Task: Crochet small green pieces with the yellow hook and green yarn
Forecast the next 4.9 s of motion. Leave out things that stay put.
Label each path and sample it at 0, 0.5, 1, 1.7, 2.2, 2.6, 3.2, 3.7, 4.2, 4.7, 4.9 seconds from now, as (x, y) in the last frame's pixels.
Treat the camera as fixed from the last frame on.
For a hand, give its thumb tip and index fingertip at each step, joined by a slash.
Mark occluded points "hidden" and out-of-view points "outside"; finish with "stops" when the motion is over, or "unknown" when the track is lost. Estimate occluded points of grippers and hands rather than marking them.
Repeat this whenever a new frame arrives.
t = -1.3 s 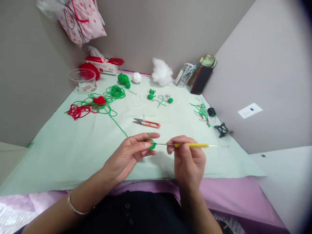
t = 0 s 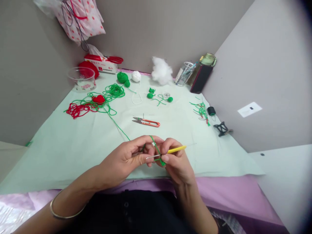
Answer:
yellow-handled crochet hook: (175, 150) (179, 151) (177, 151) (184, 144) (165, 172) (185, 149) (189, 143) (192, 152) (184, 150) (189, 142) (186, 146)
small green crochet piece with working yarn: (162, 161) (158, 146) (155, 142) (155, 143) (152, 140) (156, 143) (153, 143) (153, 145) (155, 144) (152, 140) (156, 143)
left hand: (158, 154)/(164, 152) (157, 146)/(158, 129) (155, 142)/(157, 128) (156, 143)/(157, 129) (155, 139)/(155, 126) (158, 141)/(159, 129) (156, 139)/(157, 130) (156, 142)/(156, 128) (159, 141)/(159, 130) (155, 137)/(156, 129) (159, 141)/(159, 130)
right hand: (159, 156)/(162, 155) (158, 144)/(162, 143) (158, 143)/(159, 139) (168, 141)/(162, 139) (156, 152)/(150, 145) (168, 141)/(160, 140) (174, 140)/(166, 140) (170, 147)/(161, 142) (169, 143)/(160, 141) (174, 140)/(165, 139) (171, 140)/(163, 138)

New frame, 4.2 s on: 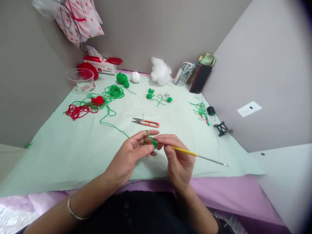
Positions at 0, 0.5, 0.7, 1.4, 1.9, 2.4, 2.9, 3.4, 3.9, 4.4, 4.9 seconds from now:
yellow-handled crochet hook: (183, 151) (188, 142) (185, 146) (193, 151) (187, 138) (192, 149) (182, 159) (185, 142) (192, 152) (178, 178) (192, 151)
small green crochet piece with working yarn: (155, 145) (151, 141) (156, 144) (150, 141) (155, 146) (153, 143) (154, 142) (157, 143) (155, 144) (151, 143) (152, 143)
right hand: (168, 144)/(159, 142) (174, 141)/(164, 140) (170, 140)/(163, 139) (170, 145)/(162, 141) (177, 139)/(168, 140) (174, 145)/(164, 141) (165, 148)/(160, 141) (173, 139)/(165, 137) (174, 147)/(164, 143) (159, 157)/(152, 150) (174, 146)/(166, 143)

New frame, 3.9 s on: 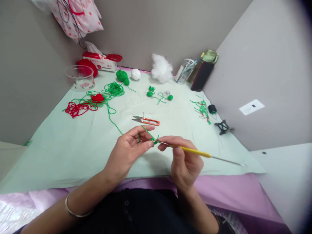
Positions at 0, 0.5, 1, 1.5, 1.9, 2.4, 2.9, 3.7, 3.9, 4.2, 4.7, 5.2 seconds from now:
yellow-handled crochet hook: (193, 151) (179, 177) (193, 150) (189, 145) (185, 143) (193, 147) (187, 140) (191, 143) (188, 145) (184, 157) (186, 139) (195, 150)
left hand: (157, 140)/(155, 129) (156, 143)/(155, 131) (157, 139)/(156, 127) (161, 143)/(161, 127) (162, 145)/(162, 131) (158, 137)/(158, 126) (157, 137)/(158, 128) (156, 138)/(158, 132) (159, 141)/(157, 125) (158, 139)/(158, 127) (159, 142)/(159, 129) (155, 143)/(157, 130)
right hand: (174, 146)/(165, 141) (159, 155)/(152, 148) (175, 145)/(167, 141) (176, 141)/(169, 140) (173, 140)/(165, 140) (172, 142)/(165, 137) (177, 137)/(171, 136) (177, 138)/(170, 139) (169, 142)/(162, 140) (166, 144)/(161, 139) (172, 136)/(166, 136) (175, 145)/(165, 145)

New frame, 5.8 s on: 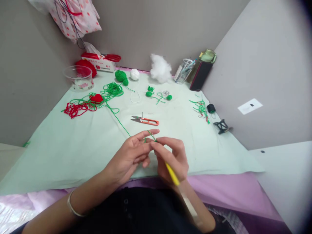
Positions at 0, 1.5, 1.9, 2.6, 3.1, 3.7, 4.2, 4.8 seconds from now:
yellow-handled crochet hook: (172, 174) (185, 144) (190, 143) (184, 155) (183, 146) (188, 160) (185, 146) (183, 145)
right hand: (160, 150)/(153, 144) (169, 139)/(161, 138) (174, 141)/(164, 141) (162, 144)/(154, 140) (168, 140)/(162, 139) (166, 150)/(157, 145) (169, 141)/(161, 140) (169, 139)/(162, 139)

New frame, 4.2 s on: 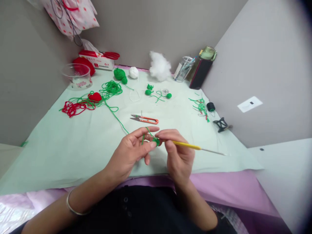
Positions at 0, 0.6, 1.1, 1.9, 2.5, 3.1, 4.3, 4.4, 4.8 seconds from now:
yellow-handled crochet hook: (185, 145) (183, 144) (192, 148) (169, 168) (185, 141) (189, 155) (186, 145) (188, 139) (192, 153)
right hand: (169, 139)/(160, 139) (169, 138)/(161, 138) (171, 144)/(162, 141) (158, 146)/(153, 141) (168, 138)/(161, 136) (168, 147)/(159, 142) (169, 138)/(163, 137) (173, 137)/(165, 137) (171, 147)/(162, 143)

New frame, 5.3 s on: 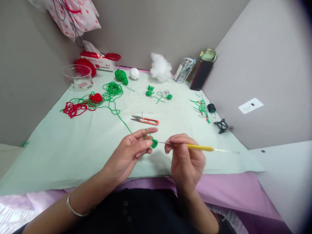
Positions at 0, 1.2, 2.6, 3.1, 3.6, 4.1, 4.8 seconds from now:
yellow-handled crochet hook: (195, 147) (192, 143) (195, 154) (192, 147) (193, 152) (187, 140) (168, 171)
right hand: (175, 143)/(166, 142) (177, 142)/(167, 142) (172, 149)/(162, 147) (174, 143)/(166, 142) (170, 144)/(163, 141) (175, 139)/(166, 140) (160, 150)/(153, 144)

